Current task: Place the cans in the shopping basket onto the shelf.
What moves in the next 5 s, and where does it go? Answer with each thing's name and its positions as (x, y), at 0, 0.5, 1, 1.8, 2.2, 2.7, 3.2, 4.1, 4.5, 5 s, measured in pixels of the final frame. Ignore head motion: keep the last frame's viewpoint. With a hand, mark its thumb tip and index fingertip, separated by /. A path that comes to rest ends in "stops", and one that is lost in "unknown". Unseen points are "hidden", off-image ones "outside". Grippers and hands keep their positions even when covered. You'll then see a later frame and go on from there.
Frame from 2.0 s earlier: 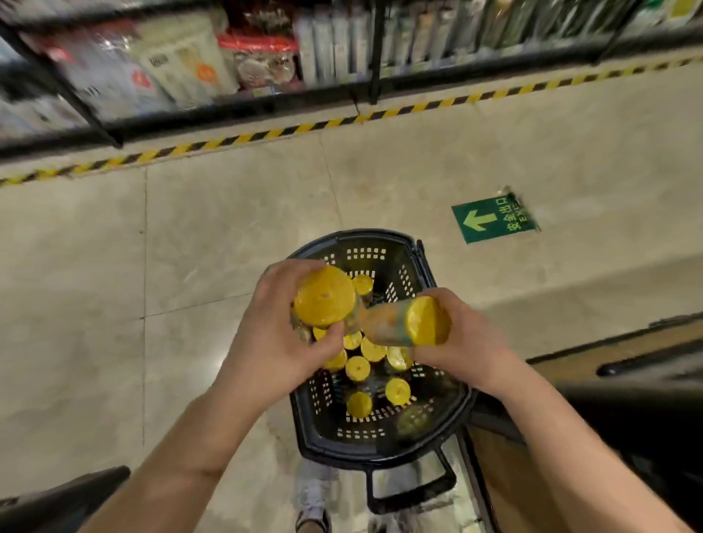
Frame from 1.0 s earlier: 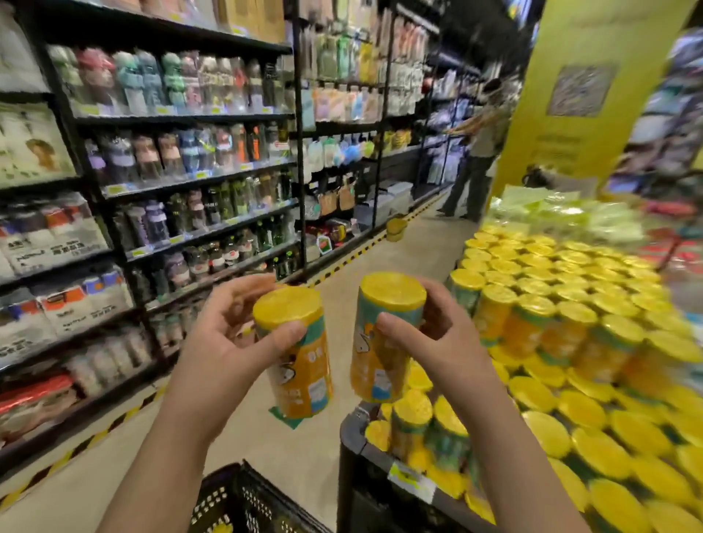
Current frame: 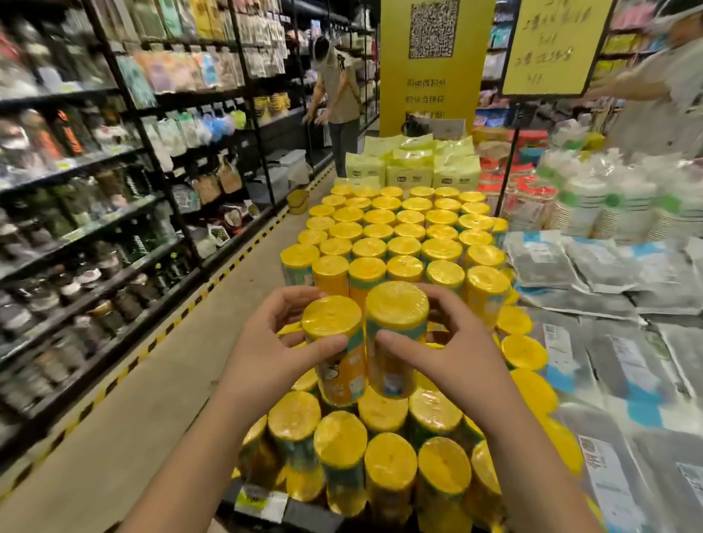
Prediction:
orange can with yellow lid: (336, 349) (263, 301) (276, 290) (270, 291) stops
orange can with yellow lid: (395, 339) (318, 312) (330, 314) (312, 306) stops
left hand: (346, 342)/(323, 295) (278, 295)/(260, 265) (291, 285)/(276, 262) (262, 316)/(249, 292) (234, 328)/(220, 298) outside/(47, 508) outside outside outside outside
right hand: (383, 337)/(406, 287) (303, 315)/(330, 273) (317, 320)/(340, 284) (300, 305)/(325, 276) (291, 305)/(327, 260) (129, 528)/(107, 472) outside outside outside outside

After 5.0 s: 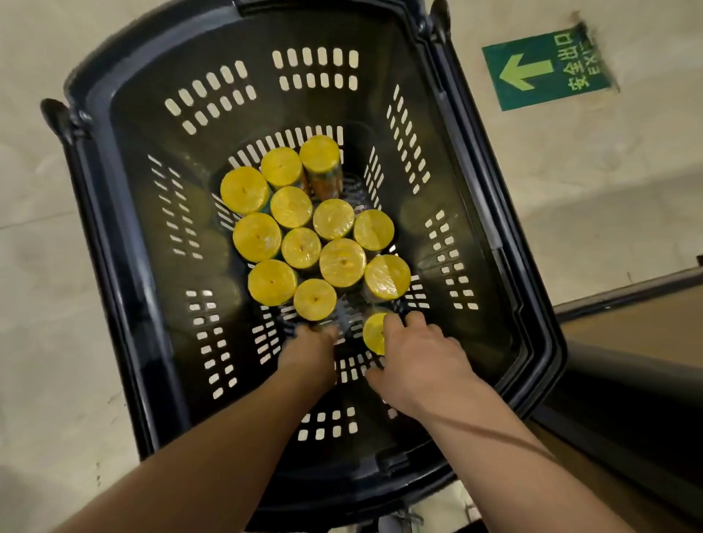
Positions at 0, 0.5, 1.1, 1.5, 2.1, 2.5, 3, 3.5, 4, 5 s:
orange cartoon can with yellow lid: (311, 353) (295, 344) (226, 283) hidden hidden hidden hidden hidden hidden hidden
orange can with yellow lid and teal base: (377, 333) (372, 320) (367, 307) hidden hidden hidden hidden hidden hidden hidden
left hand: (329, 368)/(334, 334) (298, 371)/(293, 302) (243, 343)/(199, 202) unknown
right hand: (370, 367)/(387, 319) (345, 355)/(392, 313) (344, 310)/(405, 282) unknown

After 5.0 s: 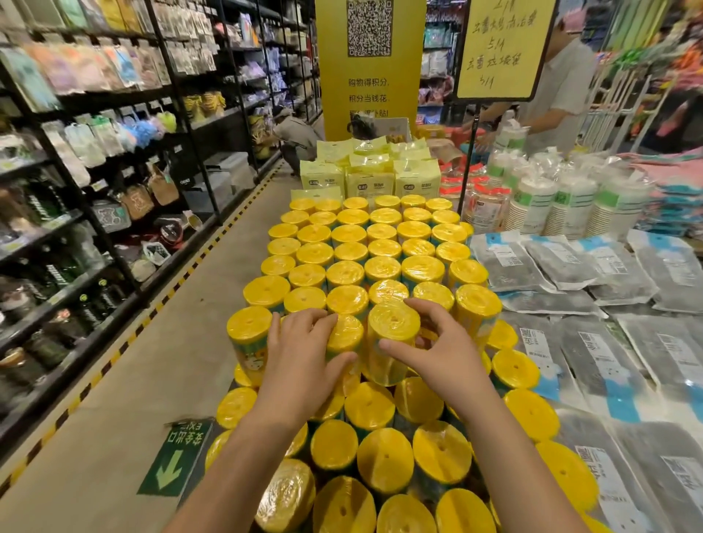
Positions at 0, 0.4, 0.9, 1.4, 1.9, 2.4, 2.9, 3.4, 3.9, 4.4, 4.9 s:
left hand: (356, 349)/(337, 308) (327, 368)/(315, 336) (262, 418)/(246, 378) outside outside outside outside outside outside outside outside
right hand: (382, 343)/(404, 297) (370, 344)/(397, 302) (302, 393)/(295, 339) outside outside outside outside outside outside outside outside

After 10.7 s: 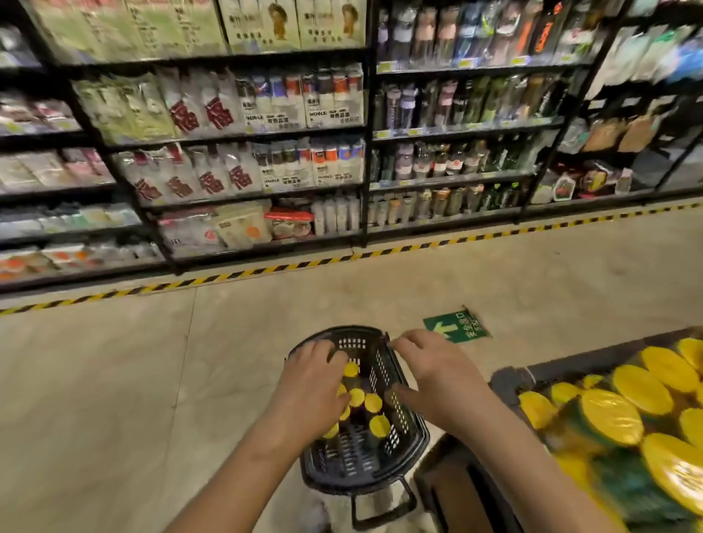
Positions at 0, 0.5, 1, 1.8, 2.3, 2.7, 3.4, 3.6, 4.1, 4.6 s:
wide teal can with yellow lid: (331, 431) (331, 431) (331, 431) (331, 426) (332, 419) (327, 401) (313, 367) (314, 337) (333, 218) (426, 114)
orange can with yellow lid and teal base: (344, 412) (344, 412) (344, 412) (344, 412) (344, 412) (344, 405) (343, 392) (349, 355) (392, 228) (535, 126)
left hand: (353, 392)/(346, 357) (316, 373)/(315, 350) (333, 407)/(331, 392) (329, 428)/(327, 419) (339, 424)/(325, 403) (334, 409)/(322, 386) (322, 377)/(310, 352) (320, 348)/(309, 322) (340, 220)/(327, 187) (432, 103)/(419, 59)
right hand: (387, 377)/(387, 335) (348, 351)/(349, 327) (356, 387)/(355, 372) (352, 422)/(349, 408) (350, 416)/(343, 400) (350, 420)/(337, 401) (341, 402)/(346, 381) (345, 366)/(352, 344) (387, 230)/(408, 197) (538, 92)/(568, 75)

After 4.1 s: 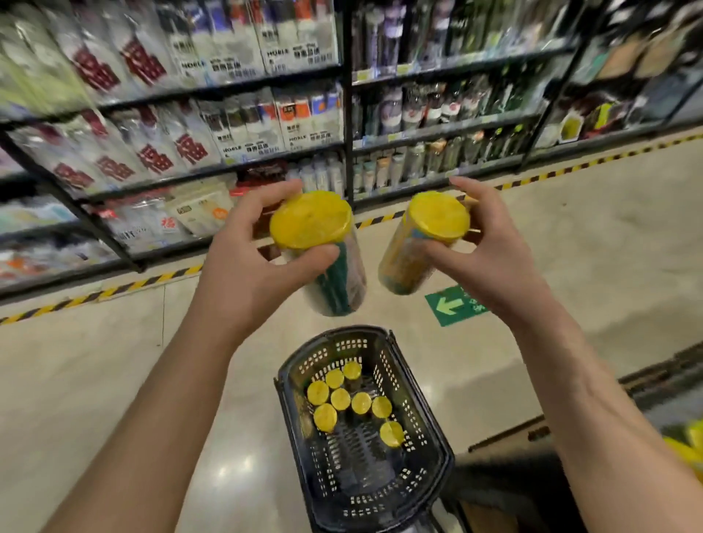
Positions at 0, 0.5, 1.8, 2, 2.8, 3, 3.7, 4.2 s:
wide teal can with yellow lid: (322, 253) hidden hidden hidden outside outside outside outside
orange can with yellow lid and teal base: (423, 242) outside hidden hidden hidden hidden outside outside
left hand: (334, 250)/(303, 184) outside unknown

